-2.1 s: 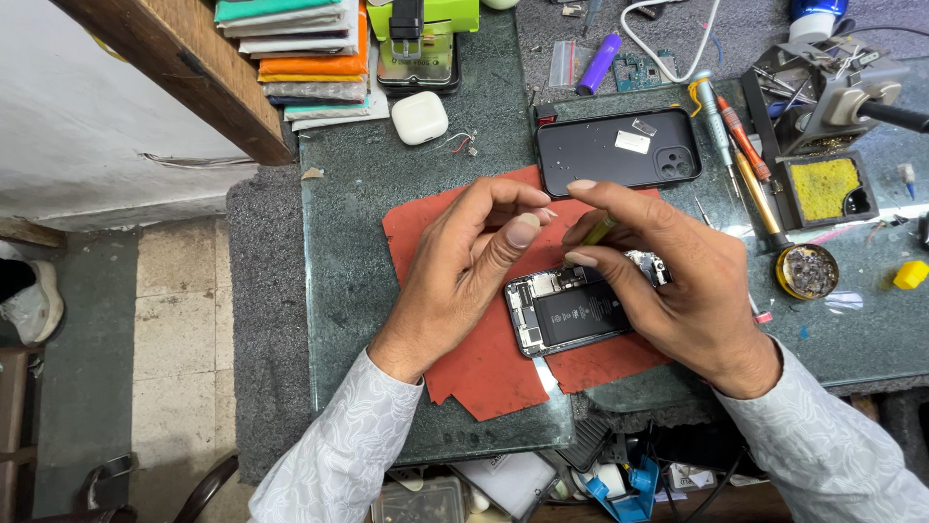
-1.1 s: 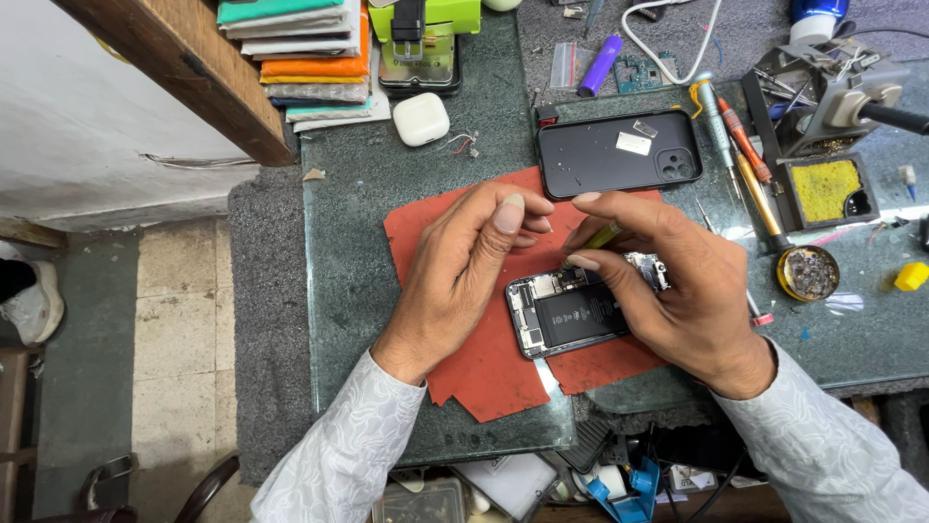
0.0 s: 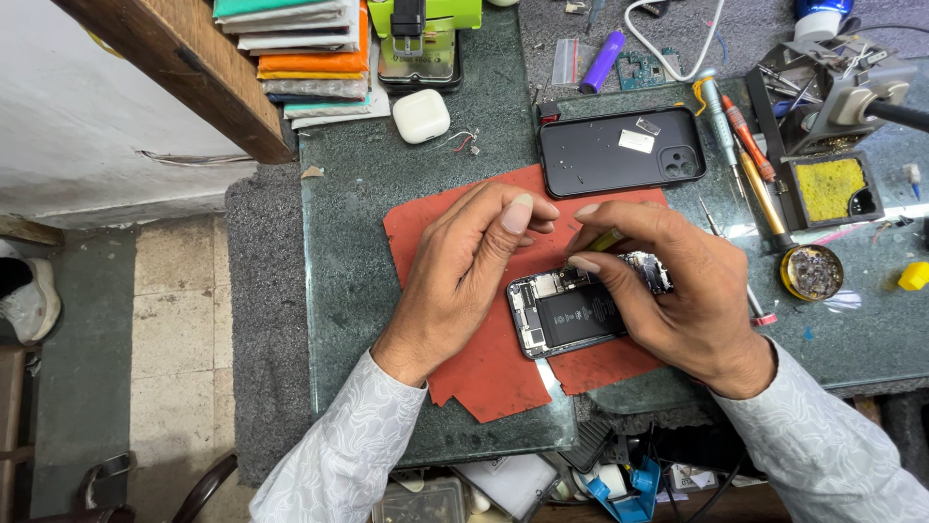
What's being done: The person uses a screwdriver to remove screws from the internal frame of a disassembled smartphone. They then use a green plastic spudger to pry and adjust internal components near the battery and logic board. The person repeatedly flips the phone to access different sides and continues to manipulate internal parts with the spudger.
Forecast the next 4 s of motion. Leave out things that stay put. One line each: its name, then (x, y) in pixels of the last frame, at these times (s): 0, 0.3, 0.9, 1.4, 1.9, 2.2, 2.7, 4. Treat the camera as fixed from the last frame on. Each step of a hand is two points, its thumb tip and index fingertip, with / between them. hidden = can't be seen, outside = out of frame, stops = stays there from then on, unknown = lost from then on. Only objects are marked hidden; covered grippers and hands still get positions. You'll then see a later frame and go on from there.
thin green precision screwdriver: (605, 240) (610, 242) (654, 252) (695, 242) (861, 259) outside outside (727, 256)
left hand: (518, 206)/(546, 216) (518, 207)/(546, 217) (529, 209)/(525, 217) (523, 195)/(513, 203) (518, 198)/(512, 207) (516, 194)/(507, 208) (536, 197)/(523, 218) (536, 216)/(527, 207)
right hand: (585, 257)/(595, 213) (589, 255)/(600, 209) (651, 268)/(685, 247) (711, 245)/(708, 222) (879, 270)/(910, 240) outside outside (742, 263)/(768, 257)

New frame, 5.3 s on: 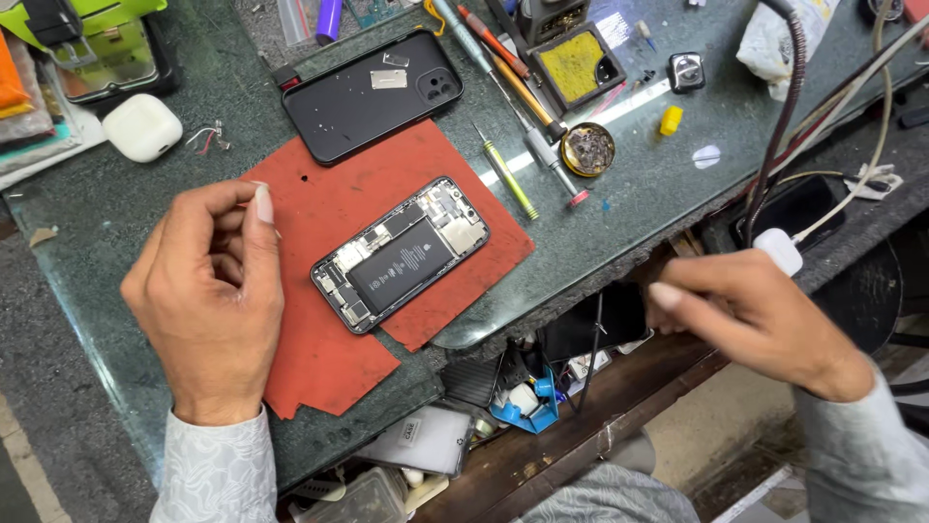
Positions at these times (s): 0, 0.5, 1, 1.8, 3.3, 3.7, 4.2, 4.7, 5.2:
opened smartphone with exposed battery: (401, 254) (401, 254) (401, 254) (375, 218) (389, 282) (391, 299) (384, 305) stops
left hand: (263, 201)/(252, 202) (249, 197)/(234, 192) (338, 300)/(264, 235) (281, 289)/(249, 249) (312, 371)/(272, 341) (344, 389)/(279, 323) (250, 340)/(226, 299) (286, 297)/(284, 270) (302, 284)/(281, 277)
right hand: (664, 295)/(664, 317) (554, 371)/(565, 293) (587, 367)/(571, 344) (436, 203)/(405, 162) (472, 247)/(464, 234) (530, 277)/(461, 269) (326, 252)/(303, 249) (305, 173)/(299, 162) (271, 96)/(272, 86)

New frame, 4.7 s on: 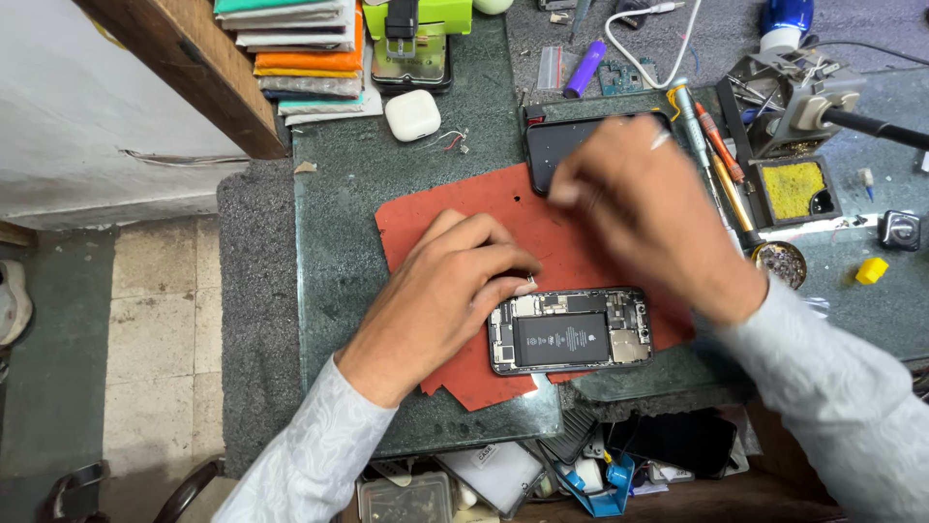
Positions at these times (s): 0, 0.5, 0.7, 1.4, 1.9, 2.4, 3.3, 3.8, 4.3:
opened smartphone with exposed battery: (569, 330) (569, 330) (569, 330) (569, 330) (569, 330) (570, 329) (580, 301) stops
thin green precision screwdriver: (694, 257) (694, 257) (694, 257) (694, 257) (694, 257) (694, 257) (694, 257) (694, 257) (675, 264)
tiny silver metal bracket: (531, 280) hidden hidden hidden (594, 162) stops
left hand: (519, 291)/(528, 269) (526, 285)/(518, 273) (532, 283)/(524, 260) (592, 165)/(596, 149) (608, 156)/(597, 148) (523, 397)/(510, 270) (539, 361)/(520, 241) (536, 361)/(515, 241) (533, 367)/(502, 242)
right hand: (567, 198)/(570, 188) (560, 129)/(563, 123) (607, 108)/(600, 107) (718, 238)/(717, 226) (718, 232)/(711, 223) (612, 386)/(606, 263) (799, 232)/(814, 214) (688, 277)/(705, 268) (682, 303)/(704, 268)

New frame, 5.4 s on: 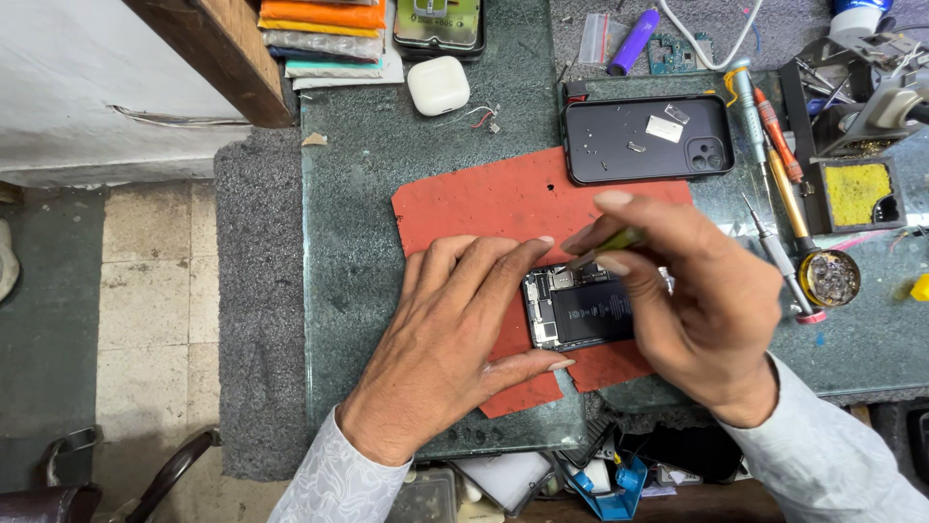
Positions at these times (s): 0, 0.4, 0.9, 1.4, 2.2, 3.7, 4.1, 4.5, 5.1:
thin green precision screwdriver: (615, 243) (606, 241) (599, 243) (586, 247) (578, 255) (590, 250) (585, 246) (614, 240) (626, 239)
left hand: (561, 370)/(539, 236) (561, 370)/(539, 248) (560, 373)/(538, 253) (563, 371)/(538, 248) (564, 371)/(538, 259) (562, 370)/(535, 251) stops
right hand: (614, 243)/(619, 186) (603, 242)/(600, 196) (594, 244)/(596, 195) (566, 257)/(574, 225) (584, 266)/(570, 227) (587, 260)/(576, 201) (572, 267)/(567, 197) (584, 259)/(607, 178) (590, 260)/(619, 181)

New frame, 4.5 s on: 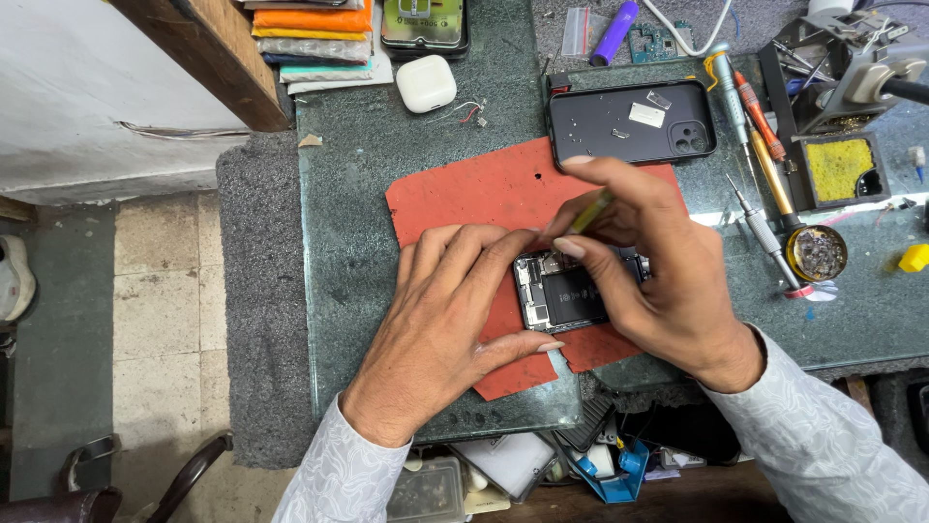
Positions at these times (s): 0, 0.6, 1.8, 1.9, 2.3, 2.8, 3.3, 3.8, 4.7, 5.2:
thin green precision screwdriver: (585, 216) (595, 216) (599, 240) (594, 244) (588, 246) (576, 261) (571, 261) (560, 249) (577, 250) (574, 255)
left hand: (555, 354)/(524, 235) (560, 359)/(524, 235) (556, 358)/(525, 240) (555, 357)/(525, 240) (554, 357)/(525, 240) (551, 354)/(521, 243) (551, 349)/(520, 248) (550, 350)/(515, 258) (550, 350)/(522, 249) (551, 352)/(520, 251)
right hand: (566, 241)/(580, 161) (571, 242)/(592, 164) (577, 259)/(601, 192) (578, 260)/(596, 198) (574, 261)/(588, 202) (554, 274)/(569, 225) (556, 268)/(565, 236) (579, 276)/(529, 264) (567, 271)/(581, 204) (563, 265)/(573, 227)

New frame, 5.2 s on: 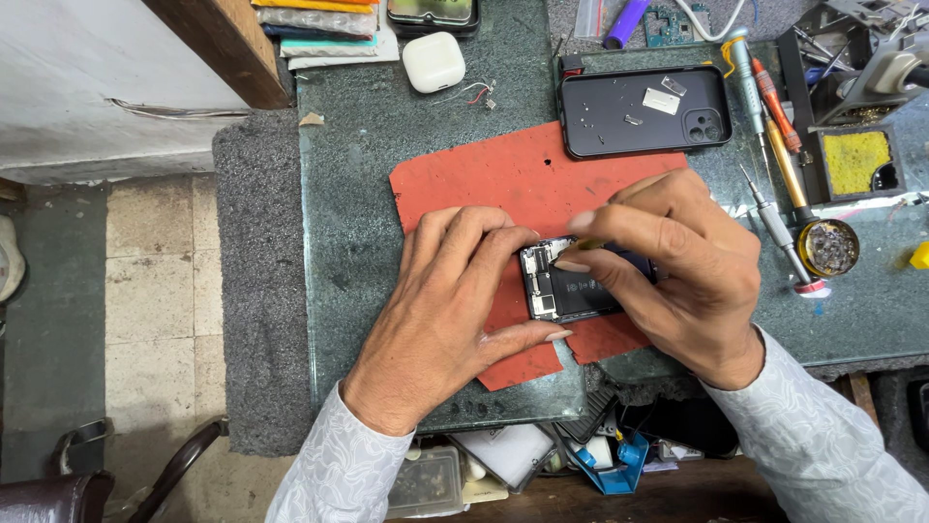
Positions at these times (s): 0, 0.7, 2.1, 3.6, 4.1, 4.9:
right hand: (573, 254)/(587, 215) (580, 250)/(584, 233) (572, 257)/(578, 225) (593, 263)/(578, 212) (575, 252)/(576, 201) (577, 252)/(590, 173)

